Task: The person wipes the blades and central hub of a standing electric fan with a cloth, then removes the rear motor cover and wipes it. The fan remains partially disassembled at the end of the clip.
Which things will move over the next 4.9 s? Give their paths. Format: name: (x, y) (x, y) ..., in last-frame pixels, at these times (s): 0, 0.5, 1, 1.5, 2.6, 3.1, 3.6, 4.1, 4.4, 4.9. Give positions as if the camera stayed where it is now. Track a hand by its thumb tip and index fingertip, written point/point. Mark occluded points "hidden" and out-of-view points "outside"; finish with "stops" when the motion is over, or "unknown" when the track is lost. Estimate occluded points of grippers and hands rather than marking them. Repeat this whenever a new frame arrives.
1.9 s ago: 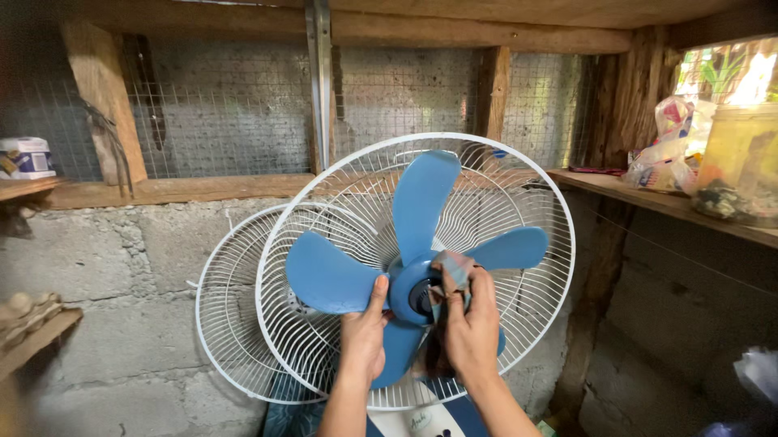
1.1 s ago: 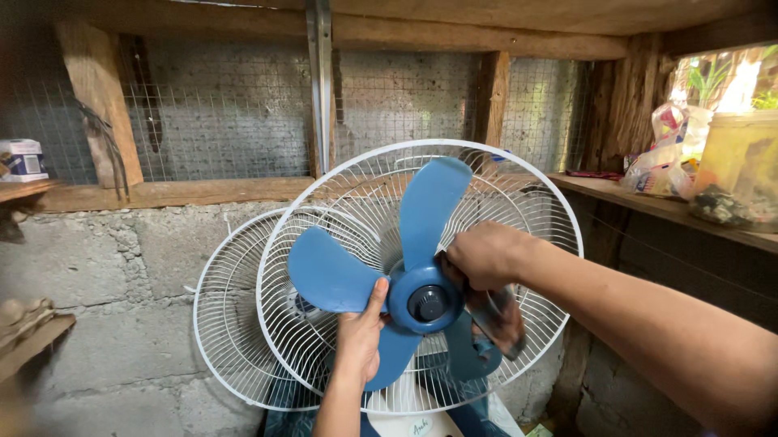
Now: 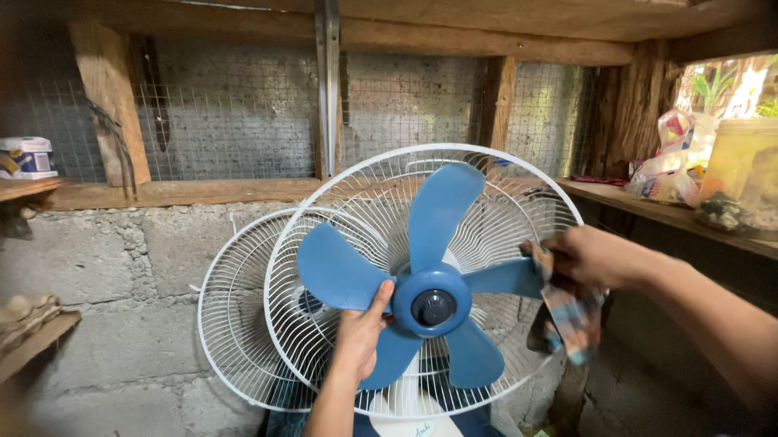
striped brown and blue cloth: (565, 306) (527, 298) (477, 263) (466, 248) (404, 183) (392, 191) (418, 279) (406, 216) (397, 262) (393, 254)
electric fan with blue blades: (433, 303) (426, 309) (430, 310) (431, 300) (433, 306) (427, 307) (439, 295) (453, 301) (448, 296) (433, 309)
left hand: (389, 284)/(390, 283) (378, 295)/(383, 291) (385, 312)/(391, 310) (422, 342)/(419, 350) (362, 246)/(389, 238) (358, 245)/(381, 234) (340, 250)/(389, 243) (366, 258)/(386, 244) (346, 248)/(380, 246) (354, 253)/(372, 249)
right hand: (553, 268)/(555, 268) (553, 264)/(553, 261) (458, 263)/(485, 259) (424, 266)/(474, 240) (385, 237)/(390, 194) (383, 250)/(379, 202) (418, 333)/(395, 295) (386, 257)/(382, 215) (393, 281)/(405, 240) (407, 203)/(395, 195)

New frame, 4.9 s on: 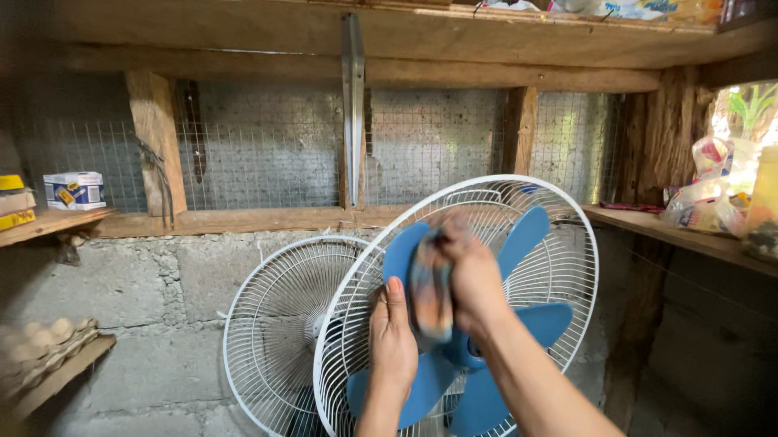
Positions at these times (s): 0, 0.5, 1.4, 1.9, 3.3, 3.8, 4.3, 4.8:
striped brown and blue cloth: (430, 282) (505, 313) (492, 310) (474, 344) (473, 372) (474, 372) (484, 376) (484, 370)
left hand: (392, 279)/(407, 275) (430, 304)/(441, 321) (441, 305)/(448, 345) (435, 306)/(444, 332) (438, 311)/(444, 317) stops
right hand: (445, 231)/(432, 222) (522, 272)/(521, 262) (464, 333)/(485, 300) (477, 356)/(488, 331) (482, 341)/(507, 339) (489, 348)/(503, 340) (497, 342)/(500, 338) (492, 337)/(501, 336)

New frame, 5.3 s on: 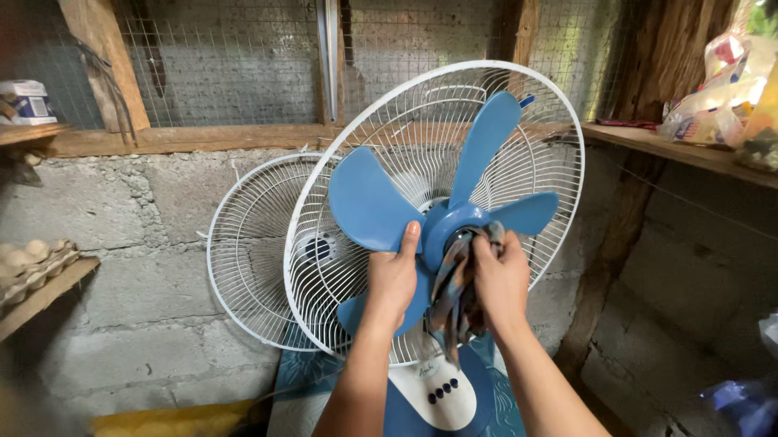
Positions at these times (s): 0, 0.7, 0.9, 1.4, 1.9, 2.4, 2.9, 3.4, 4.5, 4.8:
striped brown and blue cloth: (459, 282) (481, 253) (468, 242) (477, 248) (480, 262) (495, 268) (484, 290) (513, 265) (496, 280) (473, 246)
electric fan with blue blades: (457, 240) (447, 220) stops
left hand: (415, 225)/(416, 227) (456, 255)/(448, 250) (411, 221)/(414, 228) (393, 201)/(395, 196) (329, 192)/(323, 184) (440, 221)/(460, 205) (478, 216)/(469, 204) (471, 230)/(468, 227) (441, 219)/(426, 235) (478, 200)/(444, 187)
right hand: (479, 235)/(482, 244) (518, 197)/(500, 187) (542, 190)/(555, 169) (557, 196)/(554, 213) (611, 208)/(580, 226) (514, 206)/(511, 185) (490, 236)/(478, 192) (556, 194)/(544, 168) (552, 213)/(546, 214) (516, 219)/(480, 213)

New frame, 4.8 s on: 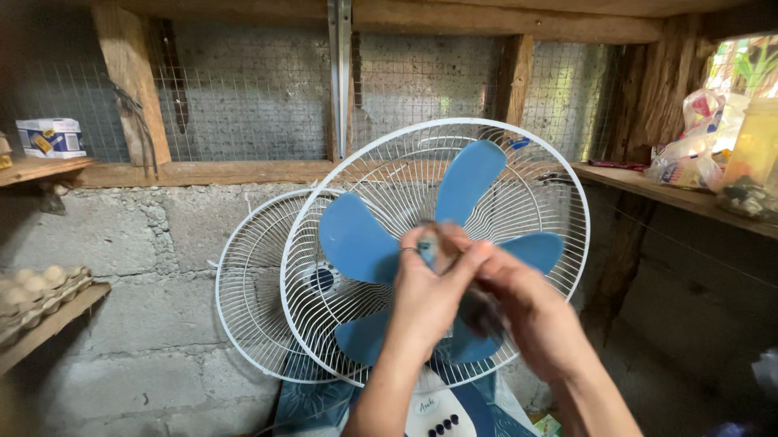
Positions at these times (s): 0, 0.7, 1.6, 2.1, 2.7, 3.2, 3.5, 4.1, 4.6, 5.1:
striped brown and blue cloth: (468, 285) (466, 283) (427, 277) (470, 229) (441, 234) (443, 242) (446, 255) (424, 162) (468, 165) (438, 161)
electric fan with blue blades: (445, 262) (445, 262) (429, 270) (427, 278) (436, 283) (430, 280) (431, 277) (442, 271) stops
left hand: (472, 245)/(442, 231) (417, 255)/(445, 256) (385, 279)/(403, 275) (389, 276)/(401, 275) (398, 272)/(408, 276) (397, 270)/(412, 279) (398, 268)/(410, 276) (409, 276)/(412, 275) (408, 277)/(413, 281) (407, 276)/(406, 271)
right hand: (506, 263)/(474, 255) (504, 262)/(502, 247) (416, 322)/(406, 285) (459, 255)/(483, 208) (442, 240)/(464, 218) (443, 253)/(464, 218) (462, 261)/(467, 241) (424, 197)/(458, 141) (457, 179)/(461, 165) (420, 192)/(463, 149)

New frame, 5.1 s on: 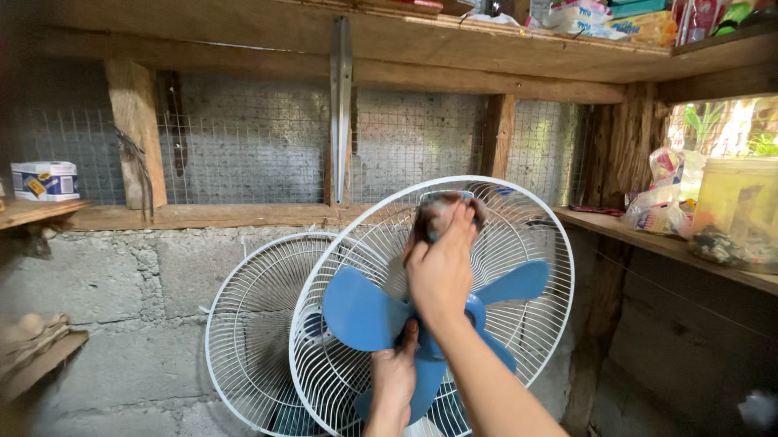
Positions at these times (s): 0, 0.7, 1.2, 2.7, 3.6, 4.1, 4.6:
striped brown and blue cloth: (442, 216) (432, 287) (455, 270) (467, 315) (461, 347) (458, 347) (466, 347)
left hand: (413, 324)/(410, 318) (409, 337)/(410, 324) (403, 328)/(404, 322) (418, 330)/(419, 329) (417, 327)/(417, 335) (420, 328)/(422, 335) (423, 328)/(425, 342)
right hand: (426, 244)/(465, 206) (439, 314)/(439, 279) (468, 293)/(474, 266) (449, 335)/(471, 301) (442, 368)/(462, 330) (439, 357)/(461, 328) (452, 347)/(470, 328)

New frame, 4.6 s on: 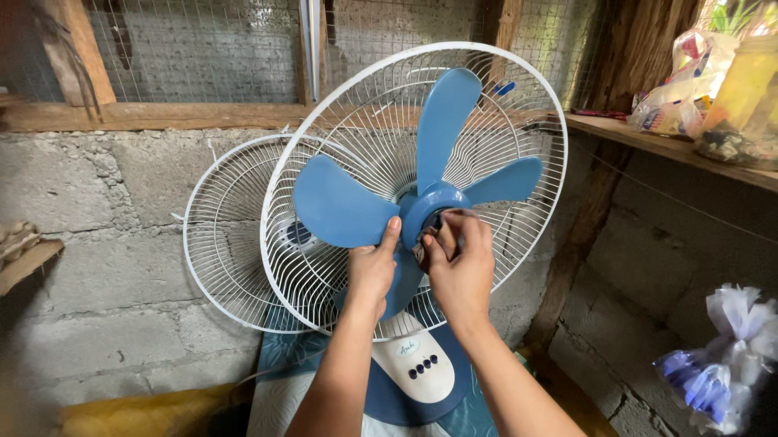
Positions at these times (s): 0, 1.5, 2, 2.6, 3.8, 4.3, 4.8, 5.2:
striped brown and blue cloth: (442, 235) (468, 232) (478, 176) (506, 173) (291, 255) (320, 245) (371, 234) (319, 216)
electric fan with blue blades: (438, 221) (430, 215) (426, 215) (425, 217) (414, 211) (419, 215) (429, 208) (425, 212)
left hand: (398, 219)/(401, 234) (389, 216)/(390, 226) (383, 216)/(387, 232) (383, 215)/(384, 228) (266, 241)/(272, 245) (261, 234)/(296, 215) (319, 199)/(362, 178) (278, 183)/(325, 167)
right hand: (427, 235)/(448, 216) (508, 202)/(509, 198) (478, 187)/(490, 162) (498, 180)/(516, 155) (361, 220)/(366, 173) (393, 178)/(466, 132) (402, 182)/(471, 135) (398, 184)/(468, 136)

